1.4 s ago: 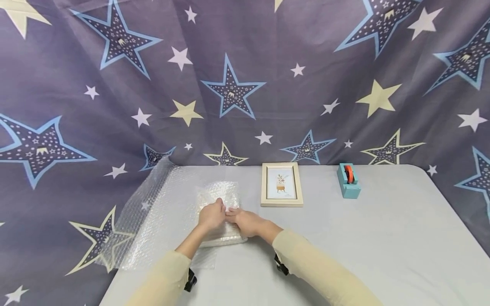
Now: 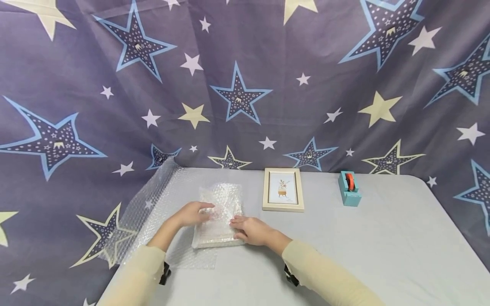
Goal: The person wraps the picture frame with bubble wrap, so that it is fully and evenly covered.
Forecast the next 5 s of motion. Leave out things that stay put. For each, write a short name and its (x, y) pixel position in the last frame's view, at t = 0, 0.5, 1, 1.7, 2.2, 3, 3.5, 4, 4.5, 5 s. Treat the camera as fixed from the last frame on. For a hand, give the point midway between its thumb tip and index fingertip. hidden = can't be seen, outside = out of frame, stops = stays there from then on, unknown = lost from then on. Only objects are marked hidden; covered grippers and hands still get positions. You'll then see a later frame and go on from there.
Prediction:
left hand: (208, 212) (196, 224) (195, 213) (204, 204) (203, 205) (216, 218) stops
right hand: (227, 229) (227, 229) (227, 230) (229, 229) (228, 230) (227, 229) (242, 224) (295, 212) (342, 192) (349, 191)

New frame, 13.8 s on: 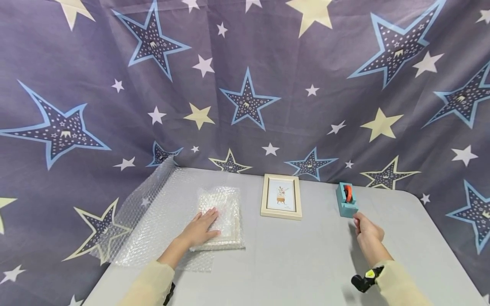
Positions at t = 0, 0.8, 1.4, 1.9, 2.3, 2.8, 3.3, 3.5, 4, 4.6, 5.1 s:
right hand: (350, 218) (346, 214) (347, 215) (345, 214) (345, 214) (344, 214) (341, 215) (339, 215) (343, 216) stops

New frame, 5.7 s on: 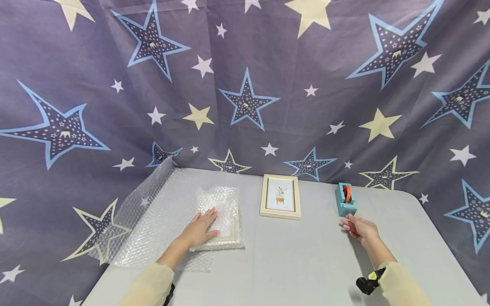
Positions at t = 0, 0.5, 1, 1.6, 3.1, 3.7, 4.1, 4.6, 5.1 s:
right hand: (340, 215) (340, 216) (340, 217) (340, 218) (344, 218) (350, 214) stops

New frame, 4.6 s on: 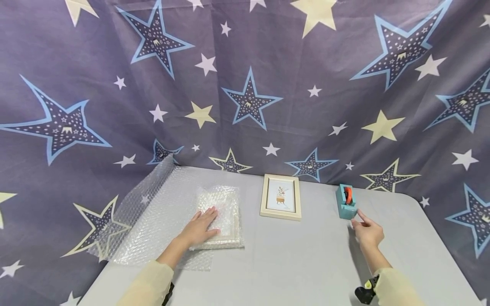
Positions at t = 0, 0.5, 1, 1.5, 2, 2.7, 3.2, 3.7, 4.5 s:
strip of clear tape: (354, 216) (354, 216) (354, 216) (354, 216) (354, 215) (352, 217) (350, 216) (345, 226) (332, 220)
right hand: (351, 214) (350, 215) (351, 215) (351, 216) (350, 216) (347, 218) (344, 219) (343, 229) (327, 219)

